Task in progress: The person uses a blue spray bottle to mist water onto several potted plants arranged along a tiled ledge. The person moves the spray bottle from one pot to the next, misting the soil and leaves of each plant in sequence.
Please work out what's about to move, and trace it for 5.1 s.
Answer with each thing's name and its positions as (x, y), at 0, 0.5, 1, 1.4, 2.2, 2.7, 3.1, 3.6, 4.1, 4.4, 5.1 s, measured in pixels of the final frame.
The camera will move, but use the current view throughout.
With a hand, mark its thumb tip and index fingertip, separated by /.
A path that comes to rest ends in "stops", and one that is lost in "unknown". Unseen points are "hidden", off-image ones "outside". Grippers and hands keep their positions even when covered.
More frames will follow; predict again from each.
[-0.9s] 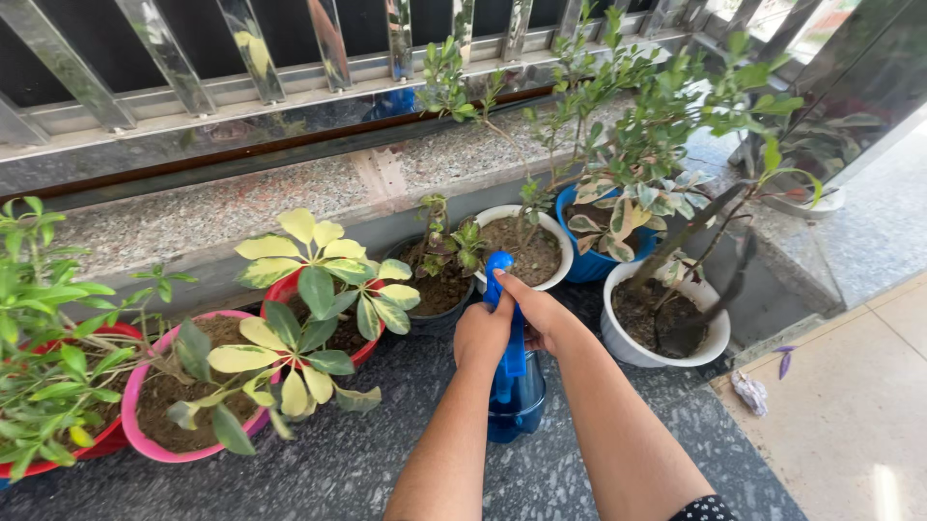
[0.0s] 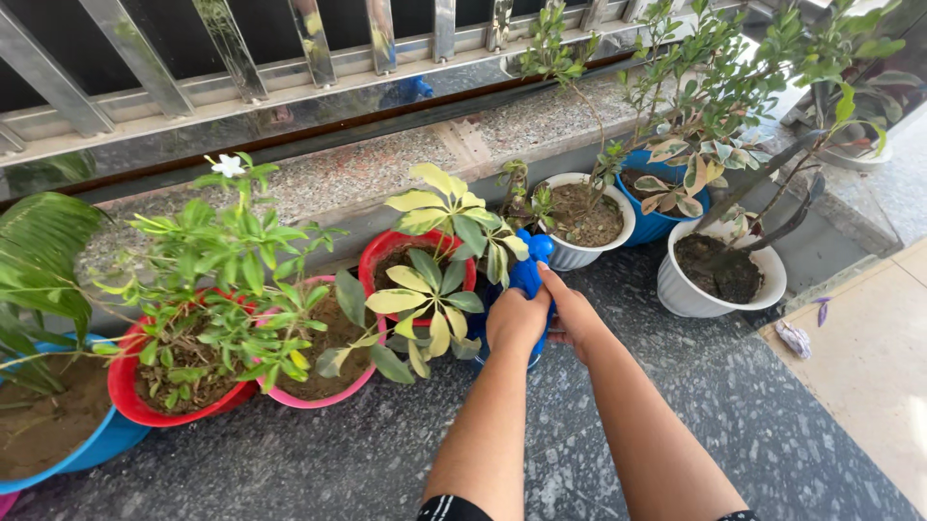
blue spray bottle: (521, 313) (533, 337) (548, 333) (541, 338) (535, 335) (538, 319) (536, 330) (535, 334) (537, 339) (532, 334) (544, 337)
left hand: (548, 281)/(531, 306) (539, 283)/(523, 304) (546, 275)/(529, 299) (538, 280)/(522, 305) (530, 284)/(515, 288) (535, 281)/(521, 303) (533, 282)/(515, 302) (533, 287)/(520, 304) (536, 282)/(522, 303) (532, 285)/(517, 310) (543, 289)/(526, 309)
right hand: (544, 267)/(535, 290) (531, 268)/(528, 289) (546, 263)/(536, 280) (532, 269)/(522, 282) (528, 265)/(515, 286) (532, 265)/(526, 286) (524, 262)/(521, 290) (524, 266)/(524, 288) (528, 262)/(523, 282) (523, 267)/(524, 287) (531, 265)/(536, 284)

